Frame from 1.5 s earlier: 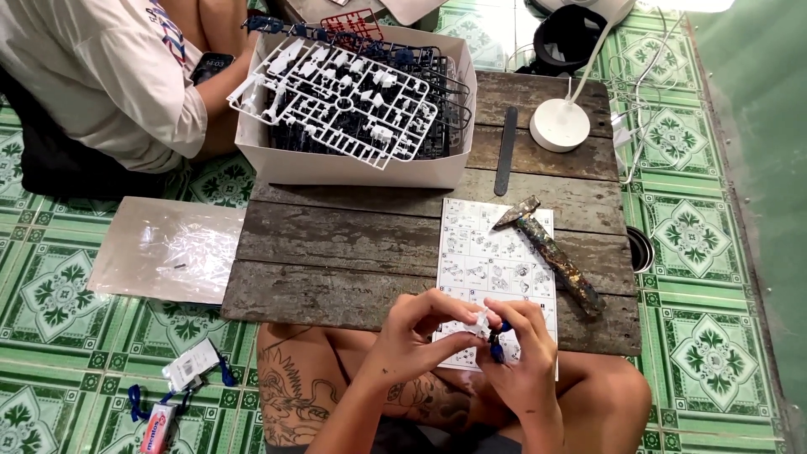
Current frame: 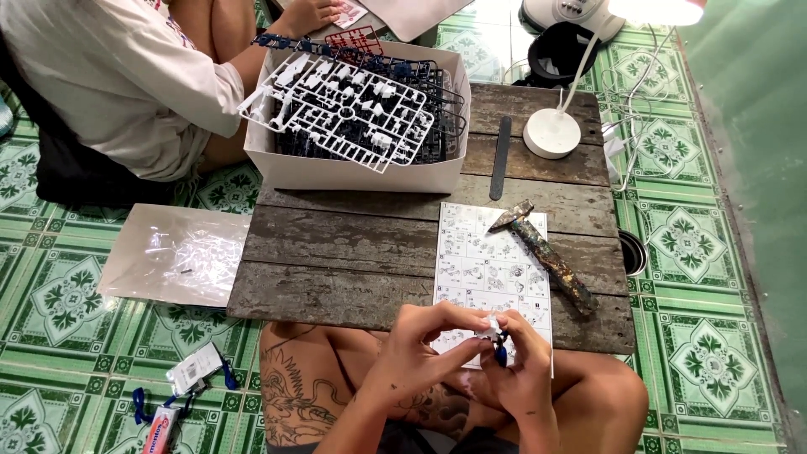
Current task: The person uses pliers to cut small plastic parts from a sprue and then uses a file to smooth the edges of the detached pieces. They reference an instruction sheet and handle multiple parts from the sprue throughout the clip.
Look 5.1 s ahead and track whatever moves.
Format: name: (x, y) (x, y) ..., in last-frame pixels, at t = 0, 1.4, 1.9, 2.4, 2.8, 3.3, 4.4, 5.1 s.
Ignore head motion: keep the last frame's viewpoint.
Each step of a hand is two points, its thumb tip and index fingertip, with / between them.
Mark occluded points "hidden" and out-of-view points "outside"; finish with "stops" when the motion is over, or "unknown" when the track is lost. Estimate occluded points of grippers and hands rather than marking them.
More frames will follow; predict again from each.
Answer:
blue-handled cutting pliers: (501, 349) (566, 359) (529, 364) (509, 370) (505, 369) (502, 369) (578, 227) (567, 191)
small white plastic model part: (489, 328) (484, 334) (478, 335) (487, 346) (487, 348) (486, 351) (459, 319) (456, 234)
left hand: (484, 340)/(483, 329) (487, 341)/(483, 331) (486, 349)/(480, 322) (489, 366)/(476, 338) (489, 369)/(480, 340) (490, 367)/(482, 344) (464, 330)/(466, 308) (450, 240)/(462, 226)
right hand: (487, 339)/(488, 326) (542, 337)/(536, 343) (503, 341)/(503, 314) (492, 353)/(493, 319) (487, 348)/(493, 316) (486, 351)/(488, 321) (573, 237)/(592, 216) (512, 175)/(527, 166)

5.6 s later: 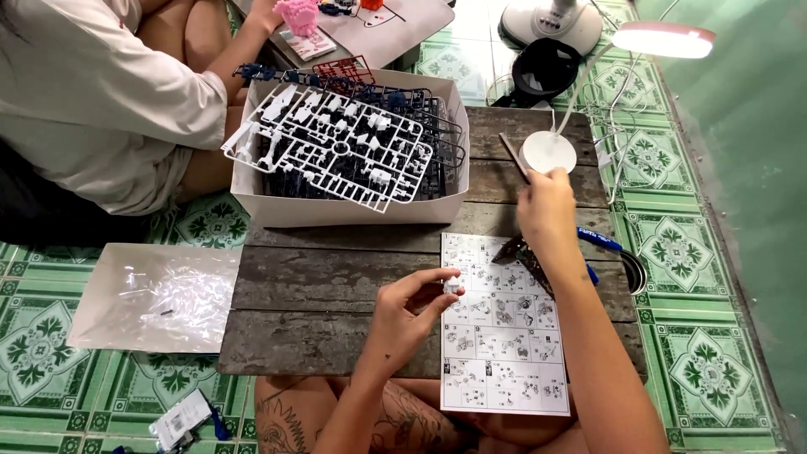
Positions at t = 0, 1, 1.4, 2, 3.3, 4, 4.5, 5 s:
flat black sanding file: (518, 165) (475, 303) (473, 306) (473, 301) (437, 374) (428, 347) (442, 353) (451, 359)
small white plastic model part: (453, 286) (460, 299) (455, 298) (460, 298) (443, 314) stops
left hand: (457, 299)/(457, 271) (458, 310)/(460, 290) (454, 310)/(456, 288) (454, 312)/(458, 287) (443, 322)/(441, 306) (437, 322)/(438, 311) (440, 324)/(440, 310) (444, 327)/(444, 308)
right hand: (528, 194)/(525, 180) (472, 340)/(475, 306) (470, 341)/(473, 307) (468, 338)/(473, 304) (458, 374)/(455, 356) (465, 358)/(448, 319) (477, 359)/(457, 331) (474, 361)/(459, 340)

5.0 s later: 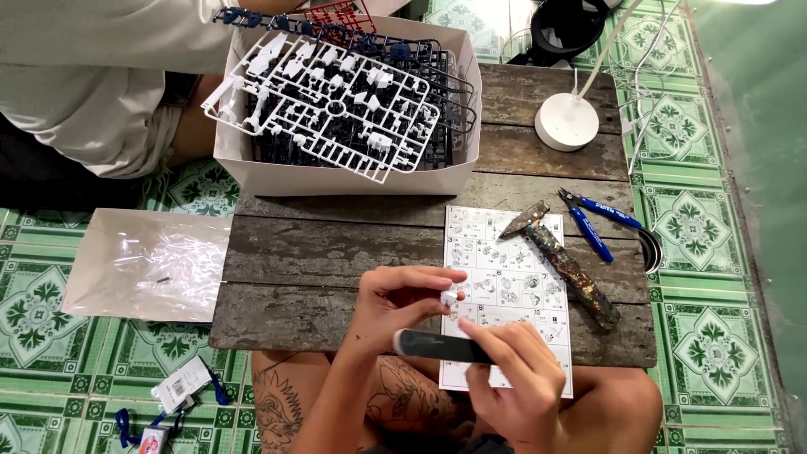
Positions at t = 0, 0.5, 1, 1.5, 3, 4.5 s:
flat black sanding file: (459, 349) (514, 292) (493, 300) (477, 302) stops
right hand: (481, 343)/(465, 320) (518, 326)/(515, 294) (486, 336)/(497, 291) (477, 333)/(480, 298) (482, 333)/(483, 299) (480, 338)/(486, 301)

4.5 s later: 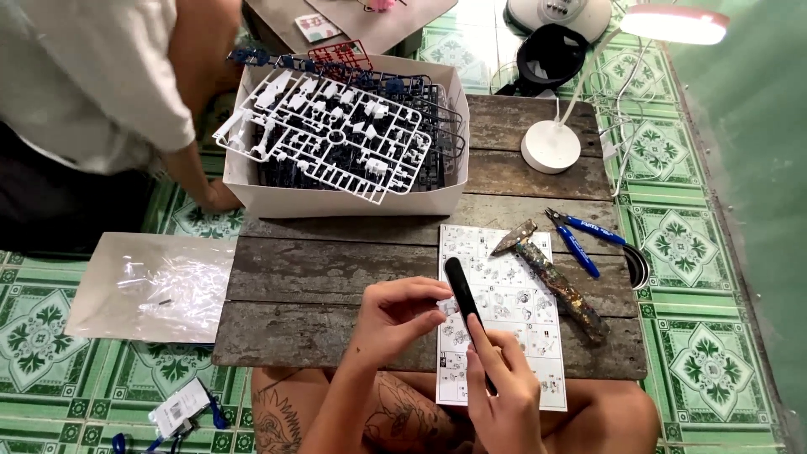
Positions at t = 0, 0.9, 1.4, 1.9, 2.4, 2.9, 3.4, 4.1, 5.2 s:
flat black sanding file: (472, 322) (470, 353) (502, 336) (474, 320) (473, 318) (469, 313) (496, 317) (481, 326) (493, 321)
left hand: (445, 316)/(448, 297) (444, 318)/(451, 300) (446, 322)/(451, 300) (451, 329)/(449, 300) (453, 325)/(451, 299) (451, 322)/(449, 297) (445, 303)/(441, 284) (449, 322)/(444, 295) (443, 333)/(426, 321)
right hand: (471, 352)/(476, 316) (466, 347)/(462, 307) (484, 348)/(488, 310) (472, 350)/(478, 311) (469, 348)/(474, 309) (469, 343)/(472, 306) (496, 347)/(500, 304) (481, 354)/(481, 312) (492, 359)/(497, 319)

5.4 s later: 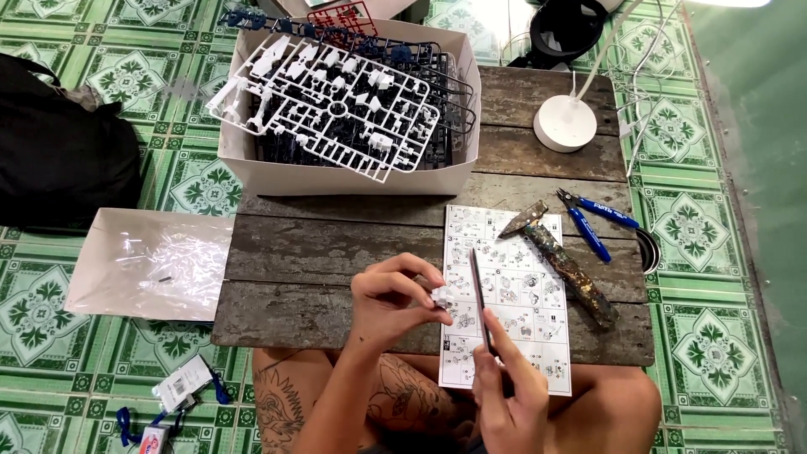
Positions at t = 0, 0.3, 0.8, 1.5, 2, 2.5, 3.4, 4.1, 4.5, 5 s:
blue-handled cutting pliers: (586, 216) (586, 216) (586, 216) (586, 216) (586, 216) (586, 216) (586, 216) (587, 228) (637, 254) (569, 239)
flat black sanding file: (483, 310) (465, 314) (460, 320) (546, 196) (537, 170) stops
small white plastic model part: (443, 296) (446, 298) (445, 295) (446, 259) (425, 242) stops
white plastic sprue: (328, 107) (328, 107) (328, 107) (328, 107) (328, 107) (332, 109) (294, 206) (350, 196) (370, 192) (426, 200)
left hand: (450, 321)/(430, 308) (454, 320)/(435, 310) (454, 312)/(436, 307) (452, 271)/(451, 250) (360, 201)/(368, 200) (339, 178)/(350, 188) (289, 305)/(303, 299) (329, 301)/(347, 295) (341, 296)/(357, 307) (367, 303)/(379, 312)
right hand: (483, 357)/(489, 314) (464, 358)/(468, 315) (460, 358)/(463, 313) (556, 222)/(553, 190) (481, 247)/(473, 216) unknown

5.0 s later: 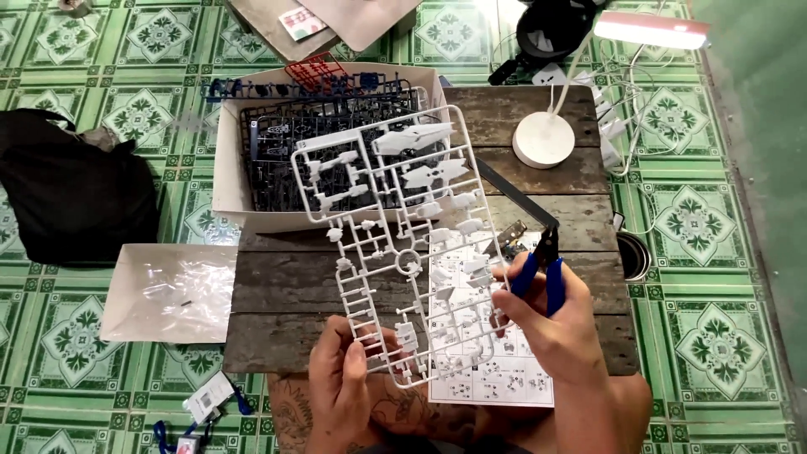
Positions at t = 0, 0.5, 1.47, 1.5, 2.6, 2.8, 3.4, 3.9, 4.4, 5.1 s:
blue-handled cutting pliers: (541, 269) (529, 276) (470, 380) (470, 381) (465, 368) (465, 364) (471, 381) (461, 395) (464, 395) (464, 385)
white plastic sprue: (403, 243) (411, 227) (496, 234) (497, 234) (531, 265) (518, 252) (457, 214) (433, 209) (470, 234) (510, 271)
left hand: (355, 342)/(369, 346) (433, 346)/(399, 292) (412, 339)/(403, 309) (413, 339)/(405, 308) (420, 327)/(417, 305) (423, 326)/(417, 303) (414, 326)/(393, 295) (414, 336)/(380, 298) (414, 350)/(395, 323) (413, 339)/(411, 327)
right hand: (502, 298)/(511, 275) (482, 295)/(497, 283) (479, 384)/(470, 418) (478, 384)/(469, 417) (468, 366)/(481, 399) (469, 363)/(483, 395) (486, 385)/(448, 392) (473, 381)/(436, 406) (474, 377)/(440, 402) (469, 367)/(458, 397)

